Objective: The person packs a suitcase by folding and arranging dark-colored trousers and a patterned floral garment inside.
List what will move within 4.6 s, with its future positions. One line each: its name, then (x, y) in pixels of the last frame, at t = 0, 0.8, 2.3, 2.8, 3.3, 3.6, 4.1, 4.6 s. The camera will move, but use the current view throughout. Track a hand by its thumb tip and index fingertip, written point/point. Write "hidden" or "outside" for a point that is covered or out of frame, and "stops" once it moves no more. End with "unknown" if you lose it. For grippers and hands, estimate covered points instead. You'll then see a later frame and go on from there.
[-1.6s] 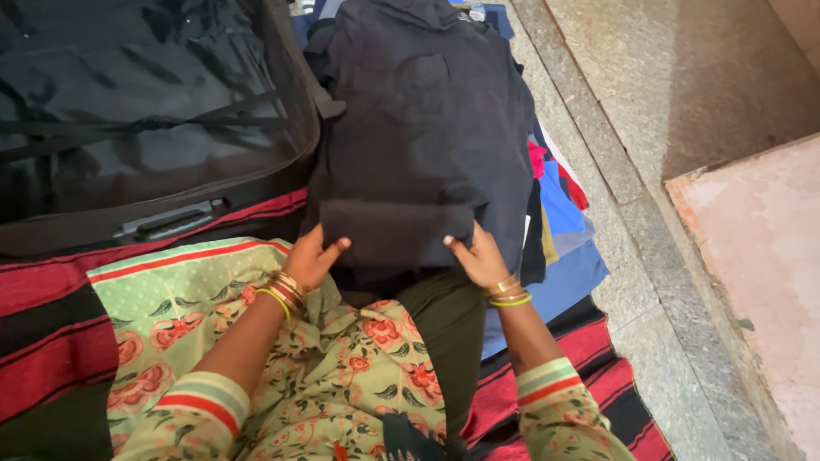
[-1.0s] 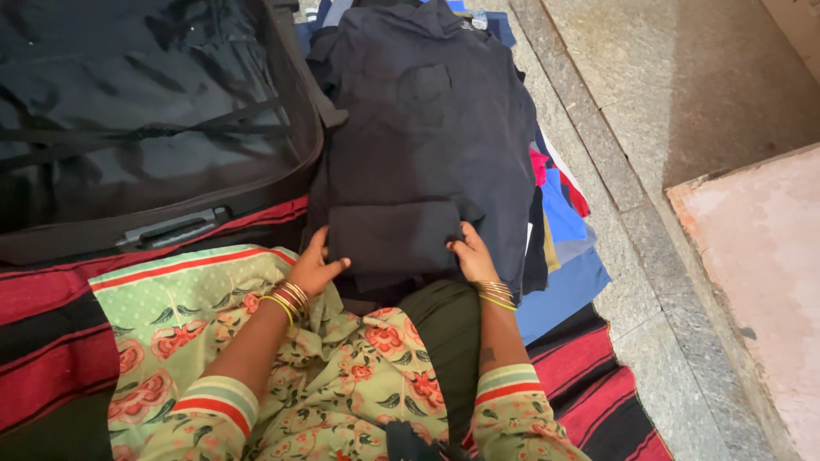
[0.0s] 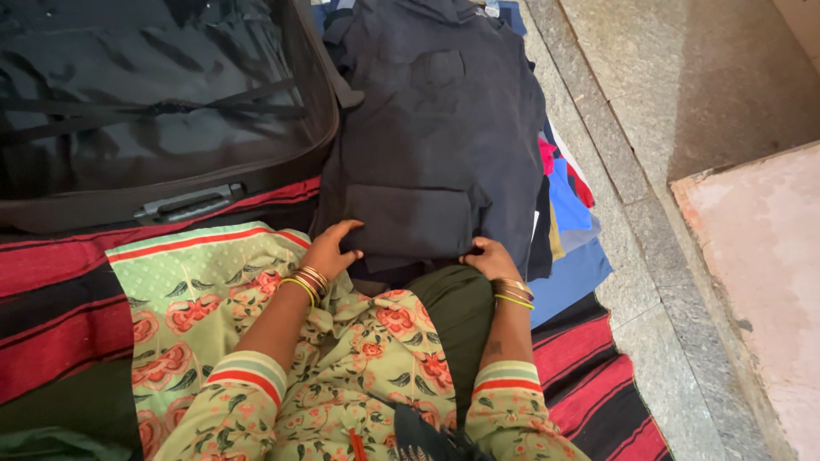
folded black trousers: (407, 222) (403, 218) (395, 198) (395, 197) (398, 194) (394, 191) (394, 202) (391, 199)
left hand: (359, 254)/(360, 223) (359, 250)/(360, 214) (334, 236)/(327, 211) (336, 214)/(331, 202) (347, 248)/(348, 221) (345, 238)/(344, 221) (342, 230)/(343, 218) (338, 218)/(336, 200)
right hand: (464, 259)/(472, 253) (438, 258)/(446, 220) (462, 236)/(480, 212) (460, 242)/(465, 219) (465, 219)/(477, 213) (464, 220)/(476, 212) (461, 215)/(471, 204) (455, 204)/(461, 193)

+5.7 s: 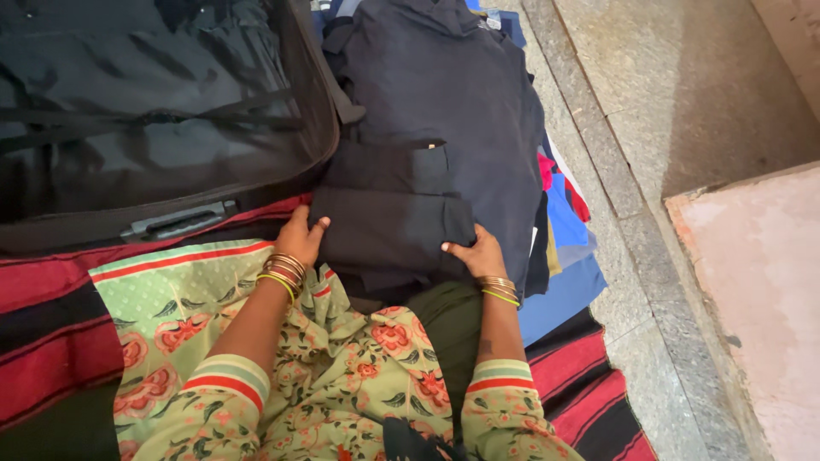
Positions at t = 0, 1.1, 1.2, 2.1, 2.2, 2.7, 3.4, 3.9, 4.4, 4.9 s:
left hand: (327, 218)/(309, 211) (320, 218)/(300, 207) (319, 217)/(297, 203) (379, 263)/(356, 207) (377, 260)/(356, 206) (338, 225)/(309, 194) (361, 236)/(368, 199) (381, 237)/(387, 216) (388, 248)/(390, 240) (391, 260)/(389, 253)
right hand: (445, 246)/(458, 228) (479, 248)/(486, 235) (472, 237)/(483, 219) (434, 230)/(461, 202) (435, 227)/(460, 199) (437, 226)/(472, 197) (420, 177)/(450, 155) (406, 185)/(430, 156) (395, 168)/(419, 144) (396, 195)/(386, 157)

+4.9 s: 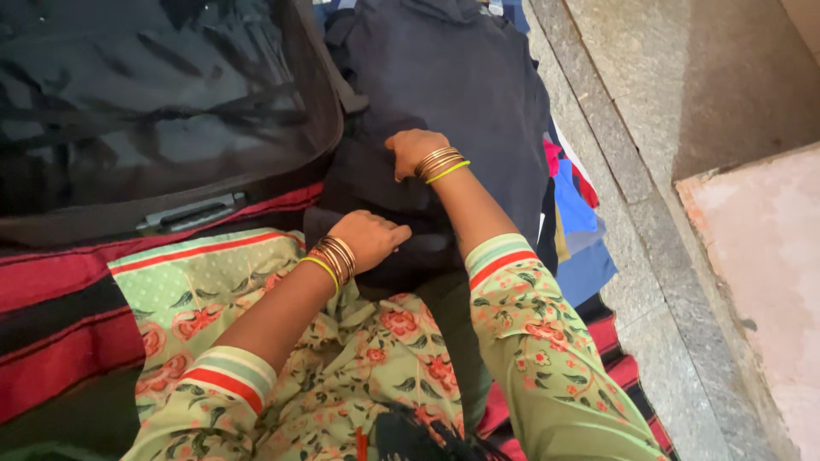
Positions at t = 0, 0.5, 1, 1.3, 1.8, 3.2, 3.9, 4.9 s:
folded black trousers: (378, 205) (382, 222) (383, 230) (393, 237) (384, 233) (389, 225) (380, 225) (373, 220)
left hand: (396, 245)/(394, 239) (393, 252)/(391, 248) (391, 258)/(388, 250) (392, 248)/(387, 230) (374, 286)/(386, 277) (359, 195)/(349, 178) (378, 235)/(359, 191) (364, 230)/(355, 176)
right hand: (399, 181)/(388, 142) (396, 218)/(370, 204) (404, 232)/(397, 221) (450, 281)/(446, 245) (417, 257)/(418, 235) (433, 203)/(449, 197) (375, 236)/(394, 190) (388, 217)/(399, 186)

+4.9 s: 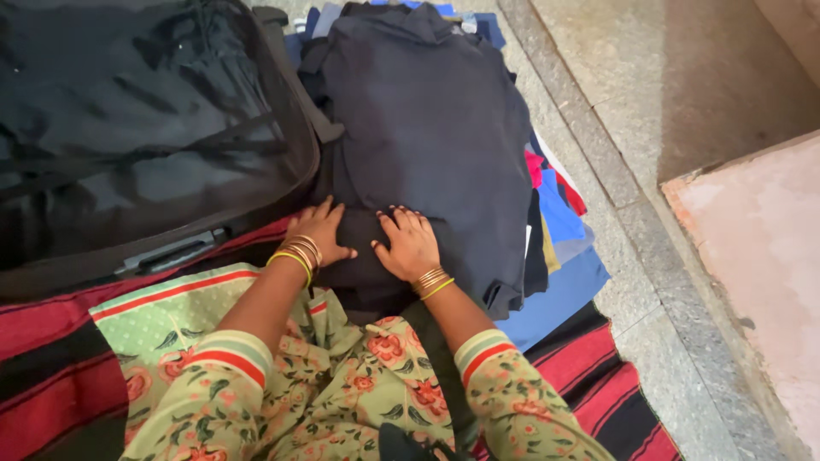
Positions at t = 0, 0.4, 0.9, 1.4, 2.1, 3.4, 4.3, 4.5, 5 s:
folded black trousers: (360, 246) (369, 249) (378, 272) (378, 283) (243, 312) (143, 184) (133, 194) (125, 197) (141, 195)
left hand: (352, 256)/(340, 203) (338, 260)/(327, 212) (313, 290)/(325, 241) (321, 299)/(330, 260) (156, 276)/(167, 265) (48, 163)/(38, 161) (42, 162)/(28, 145) (101, 192)/(96, 167) (83, 233)/(83, 212)
right hand: (374, 242)/(383, 210) (394, 242)/(417, 220) (429, 281)/(424, 240) (440, 274)/(440, 250) (394, 281)/(367, 252) (233, 183)/(244, 172) (216, 165)/(223, 134) (194, 185)/(192, 156) (233, 215)/(230, 189)

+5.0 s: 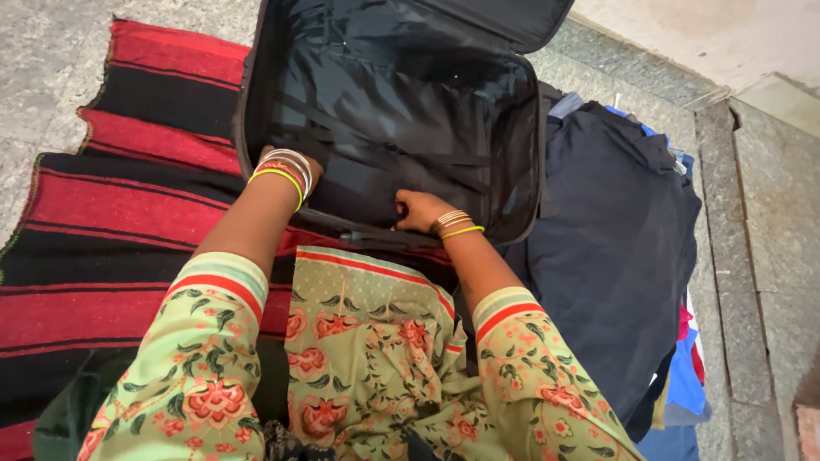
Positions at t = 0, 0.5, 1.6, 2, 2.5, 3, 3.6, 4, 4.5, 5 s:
folded black trousers: (360, 188) (362, 186) (336, 210) stops
dark navy shirt: (615, 243) (615, 243) (615, 243) (615, 243) (615, 243) (615, 243) (615, 243) (615, 243) (601, 273) (599, 271)
left hand: (299, 194)/(304, 179) (300, 184)/(304, 174) (303, 267)/(278, 257) (295, 356)/(274, 352) (300, 360)/(309, 328) (264, 296)/(266, 279) (214, 258)/(201, 250) (210, 279)/(201, 270) (257, 281)/(234, 263) (369, 327)/(370, 301)
right hand: (395, 231)/(403, 210) (393, 227)/(401, 211) (442, 377)/(440, 370) (441, 370)/(450, 355) (446, 345)/(454, 332) (471, 323)/(499, 288) (411, 384)/(415, 360) (439, 349)/(440, 341) (524, 326)/(539, 327) (531, 331)/(537, 326)

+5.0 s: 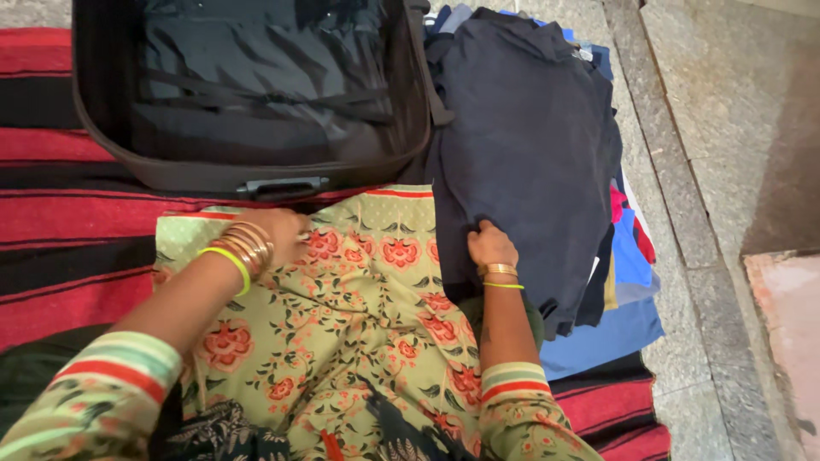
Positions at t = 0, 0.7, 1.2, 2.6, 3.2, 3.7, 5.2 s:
left hand: (306, 249)/(306, 229) (345, 273)/(344, 272) (345, 269)/(342, 266) (341, 269)/(331, 271) (340, 268)/(332, 270) (373, 229)/(368, 225) (420, 207)/(440, 184)
right hand: (472, 230)/(480, 226) (471, 229)/(498, 222) (438, 240)/(450, 231) (450, 226)/(460, 225) (462, 223)/(468, 222) (512, 211)/(506, 212) (446, 236)/(430, 234)

